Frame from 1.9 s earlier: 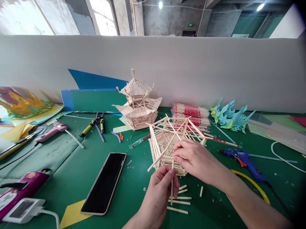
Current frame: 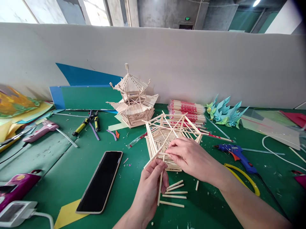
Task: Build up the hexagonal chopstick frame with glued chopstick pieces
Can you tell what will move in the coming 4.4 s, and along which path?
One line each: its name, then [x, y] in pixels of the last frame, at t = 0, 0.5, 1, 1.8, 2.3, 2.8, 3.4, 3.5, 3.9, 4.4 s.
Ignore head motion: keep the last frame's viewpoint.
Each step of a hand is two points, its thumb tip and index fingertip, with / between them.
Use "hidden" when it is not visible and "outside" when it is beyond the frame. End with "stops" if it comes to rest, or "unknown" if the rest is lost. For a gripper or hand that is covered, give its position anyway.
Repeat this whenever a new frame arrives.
long wooden chopstick piece: [161, 181] [160, 182] [160, 182] [159, 182] [155, 180] [154, 178] stops
left hand: [165, 161]/[166, 169] [165, 160]/[166, 170] [163, 161]/[167, 169] [164, 165]/[166, 174] [160, 166]/[162, 174] [158, 165]/[161, 173] stops
right hand: [170, 155]/[167, 159] [165, 153]/[165, 158] [165, 153]/[165, 157] [165, 153]/[165, 158] [166, 153]/[163, 158] [165, 153]/[161, 157] [163, 153]/[160, 156] stops

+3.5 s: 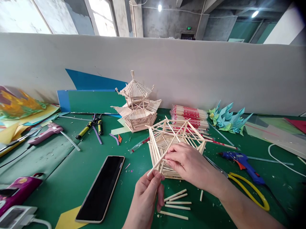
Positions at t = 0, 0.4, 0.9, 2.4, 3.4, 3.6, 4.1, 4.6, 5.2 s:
right hand: [168, 159]/[164, 163] [166, 160]/[166, 164] [166, 160]/[165, 164] [168, 159]/[167, 165] [168, 160]/[169, 167] [168, 160]/[168, 167] [174, 153]/[171, 159] [190, 138]/[186, 134] [166, 159]/[165, 162]

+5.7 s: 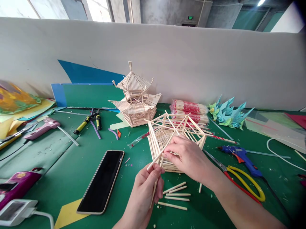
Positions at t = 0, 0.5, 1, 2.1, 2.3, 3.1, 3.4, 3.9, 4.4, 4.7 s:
right hand: [166, 153]/[164, 156] [165, 153]/[164, 157] [165, 152]/[164, 157] [210, 196]/[208, 198] [195, 197]/[193, 202] [182, 190]/[175, 189] stops

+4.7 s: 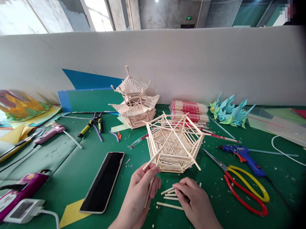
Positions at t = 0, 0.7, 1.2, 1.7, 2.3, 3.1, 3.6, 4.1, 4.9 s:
long wooden chopstick piece: [152, 181] [153, 181] [152, 180] [152, 179] [151, 179] [153, 180] [154, 183] [124, 180] [118, 106]
left hand: [158, 163]/[160, 173] [158, 164]/[160, 173] [158, 164]/[159, 174] [159, 164]/[158, 174] [158, 164]/[158, 175] [159, 165]/[159, 177] [161, 167]/[160, 178] [126, 158]/[127, 162] [132, 111]/[129, 107]
right hand: [179, 190]/[173, 190] [180, 189]/[173, 188] [162, 166]/[155, 168] [159, 162]/[155, 168] [159, 162]/[155, 169] [159, 162]/[155, 169] [160, 163]/[156, 171] [163, 164]/[157, 168] [161, 167]/[158, 171]

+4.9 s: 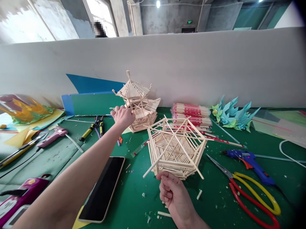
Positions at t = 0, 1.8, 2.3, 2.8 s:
long wooden chopstick piece: [120, 109] [121, 109] [145, 197] [169, 202]
left hand: [134, 114]/[130, 111] [137, 114]/[133, 115] [150, 172]/[144, 190] [173, 182]/[168, 198]
right hand: [162, 175]/[159, 179] [161, 178]/[158, 181] [159, 208]/[144, 213] [174, 199]/[162, 201]

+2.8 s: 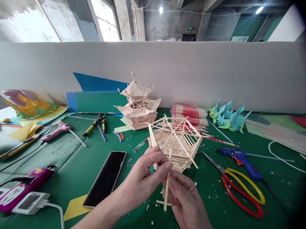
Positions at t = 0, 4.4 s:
long wooden chopstick piece: [168, 179] [178, 183]
scissors with red and yellow handles: [230, 177] [193, 213]
left hand: [171, 163]/[167, 176] [175, 188]/[177, 187]
right hand: [171, 177]/[162, 180] [186, 223]/[188, 225]

